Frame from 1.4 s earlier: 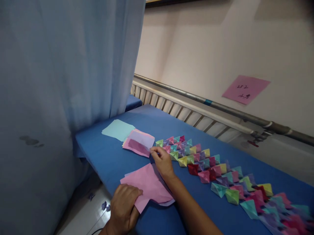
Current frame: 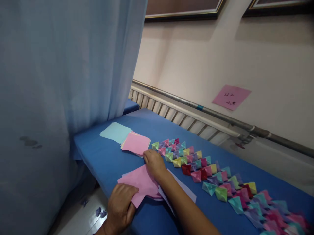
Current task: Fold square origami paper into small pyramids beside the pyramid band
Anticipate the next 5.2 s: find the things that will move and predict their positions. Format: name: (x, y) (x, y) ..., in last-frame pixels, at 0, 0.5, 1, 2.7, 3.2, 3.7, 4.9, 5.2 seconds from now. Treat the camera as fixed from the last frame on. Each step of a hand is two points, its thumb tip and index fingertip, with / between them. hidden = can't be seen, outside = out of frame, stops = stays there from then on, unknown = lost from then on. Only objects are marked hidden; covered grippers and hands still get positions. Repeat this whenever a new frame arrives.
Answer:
bunch of paper squares with pink top sheet: (140, 183) (142, 183) (141, 184) (136, 126) (140, 139) (139, 142) stops
lavender paper square: (183, 189) (183, 189) (183, 189) (183, 189) (183, 189) (183, 189) (183, 189) (183, 195)
pink origami sheet: (136, 143) (148, 141) (165, 135) hidden (168, 200) (166, 200) (154, 185) (151, 181)
pale yellow paper square: hidden (135, 146) (135, 146) hidden (200, 200) (200, 200) (200, 200) (192, 186)
left hand: (133, 197)/(139, 191) (133, 197)/(139, 191) (133, 197)/(139, 191) (130, 130)/(133, 124) (138, 145)/(142, 144) (161, 181)/(161, 172) unknown
right hand: (145, 155)/(142, 158) (161, 151)/(160, 153) (161, 146)/(158, 146) unknown

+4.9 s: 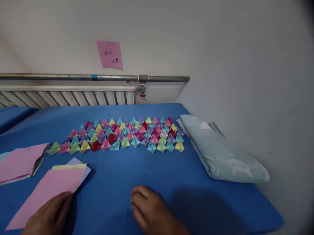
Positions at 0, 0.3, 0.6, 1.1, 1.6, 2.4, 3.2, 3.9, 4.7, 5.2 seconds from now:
lavender paper square: (85, 172) (70, 179) (63, 180) (75, 186) (52, 218) stops
pink origami sheet: (50, 192) (43, 193) (48, 185) (56, 179) (79, 178) (132, 210) (128, 217) (128, 217) (130, 199) (129, 200)
pale yellow paper square: (70, 167) (64, 169) (55, 171) (71, 172) (64, 187) stops
right hand: (132, 206)/(128, 210) (134, 204)/(128, 209) (134, 200)/(126, 206) (134, 201)/(126, 206) (137, 199)/(130, 193) (153, 221)/(145, 223) (161, 212)/(148, 204) (151, 234)/(141, 220) (143, 196)/(149, 206) (142, 196)/(150, 206)

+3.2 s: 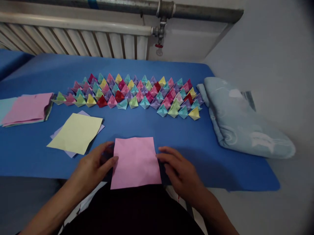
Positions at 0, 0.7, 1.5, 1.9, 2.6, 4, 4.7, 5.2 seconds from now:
pink origami sheet: (135, 163) (134, 162) (135, 150) (135, 150) (133, 150) (128, 147) stops
left hand: (117, 155)/(114, 144) (113, 178)/(123, 163) (120, 151)/(115, 155) (119, 151)/(115, 151) (129, 163)/(133, 156) (130, 156)/(129, 157) (123, 161)/(136, 154) (117, 167)/(133, 158)
right hand: (168, 164)/(156, 157) (156, 176)/(148, 167) (150, 151)/(155, 158) (149, 150)/(156, 158) (148, 152)/(150, 151) (148, 152)/(149, 156) stops

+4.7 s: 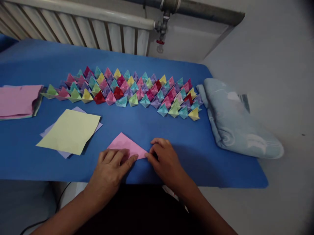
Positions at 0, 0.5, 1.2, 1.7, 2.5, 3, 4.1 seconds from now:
pink origami sheet: (127, 146) (126, 147) (129, 161) (136, 166) (138, 163) (137, 160) (136, 155)
left hand: (123, 162)/(136, 154) (116, 169)/(133, 158) (116, 167)/(120, 166) (121, 163)/(129, 158) (130, 173)/(134, 170) (130, 171)/(133, 168) (131, 163)/(128, 163)
right hand: (148, 152)/(150, 156) (147, 152)/(149, 157) (144, 175)/(148, 148) (135, 151)/(126, 136) (158, 163)/(151, 165) (155, 167)/(150, 166) (156, 162)/(154, 167)

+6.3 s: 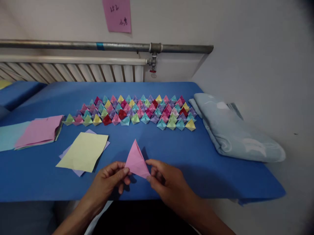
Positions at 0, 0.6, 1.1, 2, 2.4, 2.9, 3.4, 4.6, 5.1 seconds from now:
pink origami sheet: (136, 162) (141, 176) (140, 172) (142, 156) (147, 158) (145, 159) (144, 164) (144, 164) (146, 168)
left hand: (132, 166)/(131, 171) (133, 174)/(132, 178) (133, 174)/(131, 179) (135, 154)/(138, 144) (142, 157)/(145, 146) (141, 157)/(142, 145) (140, 153)/(141, 155) (145, 161)/(140, 169) (146, 165)/(139, 174)
right hand: (150, 176)/(143, 164) (148, 165)/(142, 159) (147, 174)/(143, 173) (148, 155)/(141, 138) (150, 149)/(145, 144) (154, 154)/(142, 149) (154, 159)/(143, 159) (148, 156)/(148, 149) (144, 158)/(148, 162)

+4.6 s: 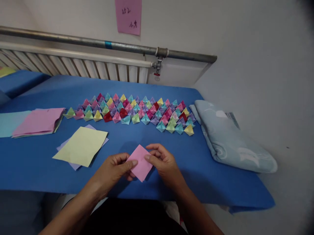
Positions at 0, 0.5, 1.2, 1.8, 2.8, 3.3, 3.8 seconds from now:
pink origami sheet: (141, 163) (143, 167) (141, 166) (136, 169) stops
left hand: (143, 160)/(137, 167) (143, 164)/(135, 172) (141, 156)/(134, 166) (131, 163)/(124, 172) (125, 176)/(134, 174) (126, 178)/(132, 168) (128, 174)/(132, 168)
right hand: (145, 155)/(147, 148) (142, 157)/(145, 161) (144, 159)/(143, 153) (145, 166)/(139, 162) (149, 166)/(144, 163) (145, 179)/(138, 172) (144, 178)/(139, 172)

